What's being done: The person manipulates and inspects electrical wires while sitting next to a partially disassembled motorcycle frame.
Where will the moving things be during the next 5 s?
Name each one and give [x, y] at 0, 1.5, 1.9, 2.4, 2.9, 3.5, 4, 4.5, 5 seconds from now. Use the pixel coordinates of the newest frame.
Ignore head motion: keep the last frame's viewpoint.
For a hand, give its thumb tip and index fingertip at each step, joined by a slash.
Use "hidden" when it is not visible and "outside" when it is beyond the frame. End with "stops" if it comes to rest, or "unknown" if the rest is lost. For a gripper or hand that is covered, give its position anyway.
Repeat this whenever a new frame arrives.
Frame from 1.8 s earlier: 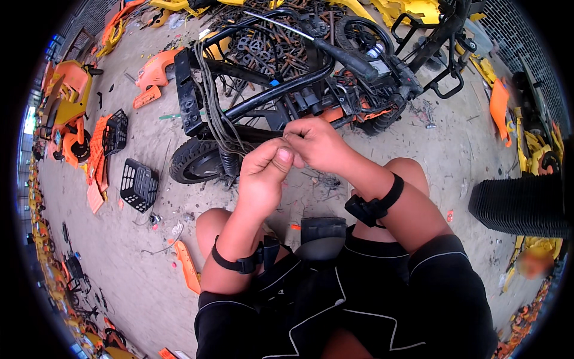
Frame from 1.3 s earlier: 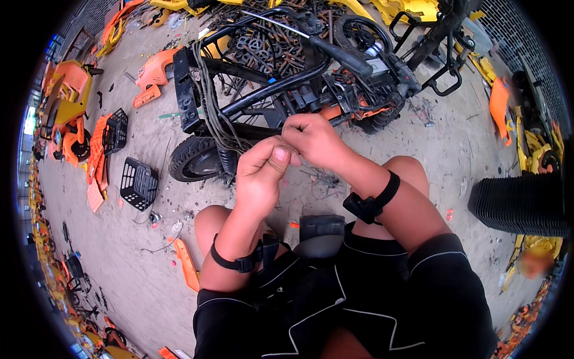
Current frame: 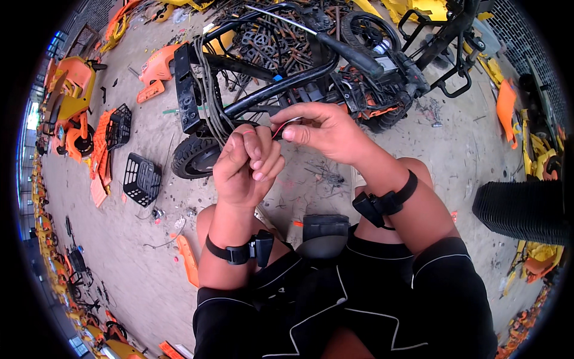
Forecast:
thin red electrical wire: [280, 127] [269, 140] [273, 140] [280, 139] [287, 139] [283, 139] [290, 141] [283, 152] [277, 160]
left hand: [229, 135]/[253, 158] [229, 121]/[246, 141] [224, 121]/[236, 142] [231, 126]/[249, 148] [276, 157]/[287, 175] [279, 164]/[287, 180] [295, 182]/[296, 192] [277, 198]/[283, 208] [260, 222]/[270, 225]
right hand: [285, 134]/[274, 119] [304, 131]/[297, 104] [286, 151]/[276, 135] [294, 141]/[288, 142] [288, 140]/[287, 141] [285, 136]/[286, 140] [289, 131]/[287, 134] stops

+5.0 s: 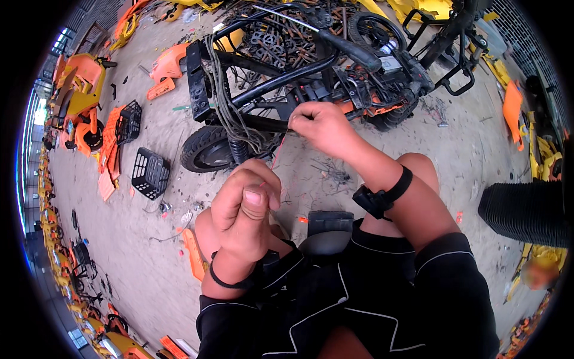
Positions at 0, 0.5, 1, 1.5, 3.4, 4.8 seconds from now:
thin red electrical wire: [281, 145] [206, 130] [266, 127] [277, 121] [284, 145] [288, 145]
left hand: [260, 193]/[271, 202] [151, 168]/[172, 183] [205, 130]/[218, 150] [215, 125]/[232, 146] [253, 125]/[264, 150] [300, 172]/[298, 181]
right hand: [294, 122]/[294, 124] [304, 135]/[299, 134] [291, 130]/[276, 113] [302, 95]/[287, 96] [294, 148]/[290, 141] [289, 136]/[287, 139]

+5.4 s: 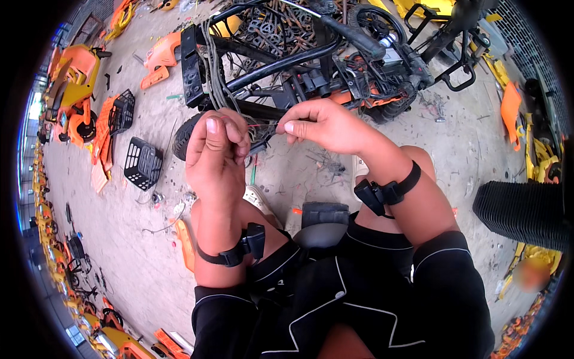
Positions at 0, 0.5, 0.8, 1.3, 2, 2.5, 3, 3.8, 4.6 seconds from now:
thin red electrical wire: [264, 137] [272, 130] [276, 128] [281, 126] [251, 132] [258, 116] [251, 110] [246, 114] [286, 124]
left hand: [209, 117]/[231, 138] [245, 139]/[260, 157] [251, 143]/[264, 160] [264, 149]/[273, 169] [192, 151]/[216, 171] [205, 130]/[226, 149] [199, 133]/[223, 143] [177, 138]/[203, 146] [259, 159]/[265, 168]
right hand: [285, 128]/[278, 131] [286, 121]/[283, 124] [290, 117]/[288, 120] [298, 112]/[298, 114] [309, 111]/[305, 113] [305, 99]/[288, 125] [297, 110]/[286, 120] [300, 117]/[293, 120] [306, 112]/[306, 112]

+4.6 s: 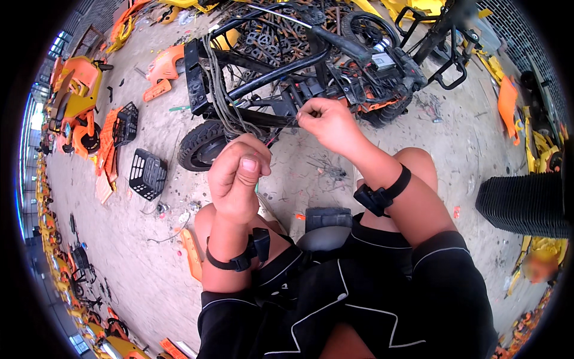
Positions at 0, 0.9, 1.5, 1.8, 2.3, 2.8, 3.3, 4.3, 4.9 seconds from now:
thin red electrical wire: [282, 130] [271, 137] [264, 140] [278, 133] [292, 113] [257, 121] [277, 121] [269, 125] [281, 141]
left hand: [257, 159]/[263, 169] [268, 156]/[273, 169] [205, 182]/[226, 184] [217, 141]/[241, 153] [277, 132]/[286, 136] [269, 136]/[271, 130] [283, 143]/[283, 130] [236, 121]/[258, 131] [252, 121]/[271, 137]
right hand: [301, 118]/[301, 119] [305, 119]/[308, 120] [319, 114]/[322, 116] [310, 122]/[315, 128] [308, 95]/[300, 103] [322, 103]/[318, 111] [302, 127]/[297, 117] [293, 131]/[288, 144] [281, 138]/[279, 148]

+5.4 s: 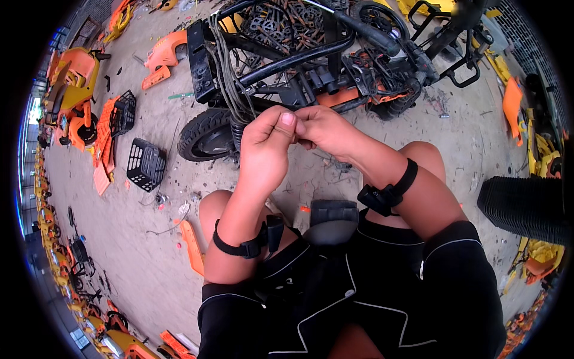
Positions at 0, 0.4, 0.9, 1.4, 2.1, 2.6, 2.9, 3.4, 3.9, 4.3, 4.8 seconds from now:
thin red electrical wire: hidden hidden hidden hidden hidden [270, 116] [277, 118] [318, 142] [344, 154] [320, 166] [287, 153]
left hand: [291, 110]/[302, 129] [299, 115]/[305, 132] [306, 115]/[313, 132] [304, 117]/[307, 130] [303, 118]/[306, 131] [206, 100]/[234, 105] [203, 103]/[232, 106] [295, 140]/[311, 153] [372, 186]/[363, 185] outside/[402, 302] [149, 215]/[214, 206]
right hand: [286, 125]/[291, 139] [287, 128]/[293, 141] [291, 126]/[300, 142] [291, 126]/[300, 141] [289, 126]/[299, 140] [309, 130]/[295, 141] [314, 131]/[299, 141] [317, 131]/[313, 138] [330, 132]/[329, 138] [326, 118]/[323, 122] [331, 109]/[322, 119]

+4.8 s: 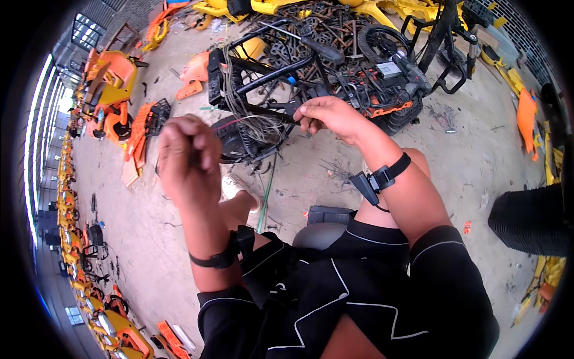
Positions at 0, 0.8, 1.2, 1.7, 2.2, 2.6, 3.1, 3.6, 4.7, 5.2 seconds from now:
thin red electrical wire: [251, 130] [259, 119] [257, 121] [248, 116] [256, 121] [265, 129] [272, 127] [247, 150] [257, 141] [238, 137]
left hand: [166, 127]/[192, 130] [222, 110]/[233, 115] [218, 120]/[231, 124] [204, 125]/[216, 128] [213, 129]/[224, 136] [226, 131]/[236, 139] [226, 136]/[235, 145] [212, 147]/[223, 160] [220, 135]/[232, 141] [187, 147]/[198, 154]
right hand: [302, 111]/[298, 119] [273, 114]/[269, 112] [270, 109]/[268, 115] [284, 87]/[281, 94] [304, 83]/[299, 86] [311, 83]/[300, 84] [326, 81]/[324, 78] [316, 111]/[315, 108] [277, 142]/[276, 136] [298, 129]/[299, 128]

